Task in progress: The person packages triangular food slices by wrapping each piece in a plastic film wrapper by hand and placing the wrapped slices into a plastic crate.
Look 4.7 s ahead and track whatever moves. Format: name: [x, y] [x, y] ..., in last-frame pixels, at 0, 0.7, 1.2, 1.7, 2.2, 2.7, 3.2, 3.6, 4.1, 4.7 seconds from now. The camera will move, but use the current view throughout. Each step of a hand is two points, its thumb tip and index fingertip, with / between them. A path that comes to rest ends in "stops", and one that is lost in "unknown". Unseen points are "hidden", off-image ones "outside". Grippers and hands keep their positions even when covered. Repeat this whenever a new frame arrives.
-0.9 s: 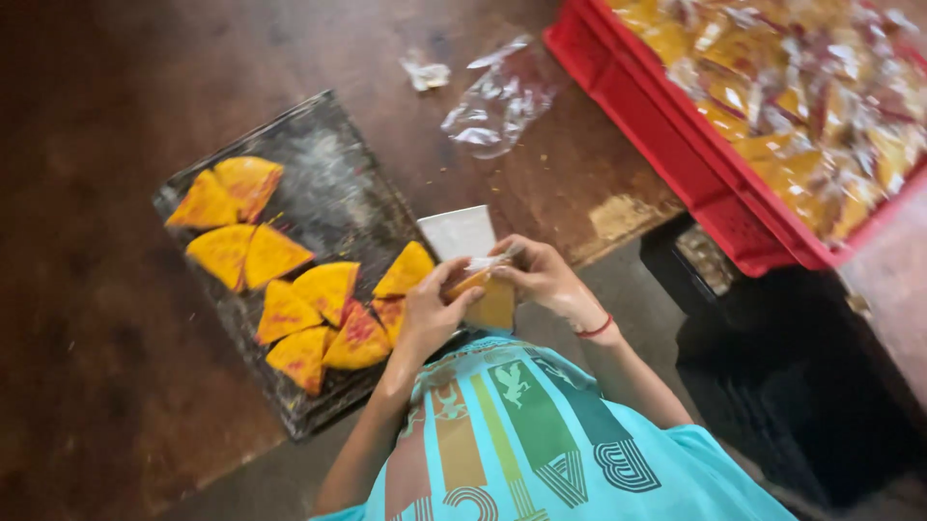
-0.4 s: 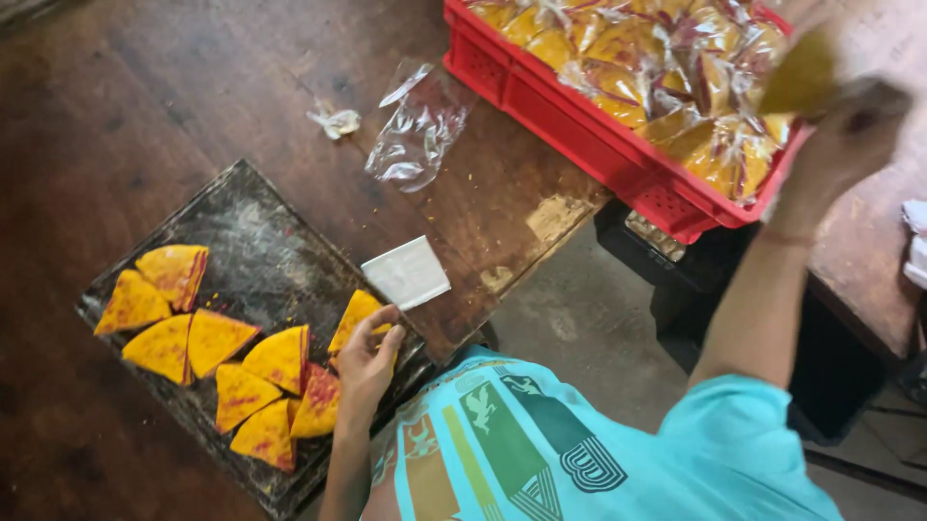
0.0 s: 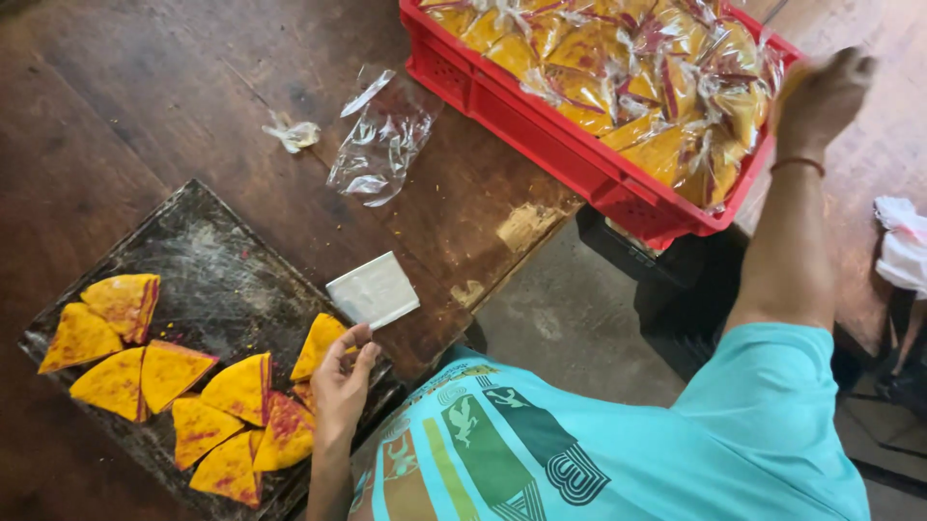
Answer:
clear plastic film wrapper: hidden [375, 288] [363, 243] [337, 348] [321, 412] [291, 425] [301, 424] [320, 437] [296, 440] [242, 462]
yellow triangular food slice: [319, 344] [319, 344] [319, 344] [319, 344] [319, 344] [319, 344] [319, 344] [319, 344] [319, 344] [326, 365]
left hand: [371, 348]/[366, 329] [362, 293]/[345, 274] [338, 243]/[338, 242] [304, 338]/[326, 318] [258, 384]/[259, 373] [243, 410]/[232, 411] [262, 411]/[264, 396] [301, 410]/[302, 403] [277, 456]/[276, 453] [238, 486]/[222, 470]

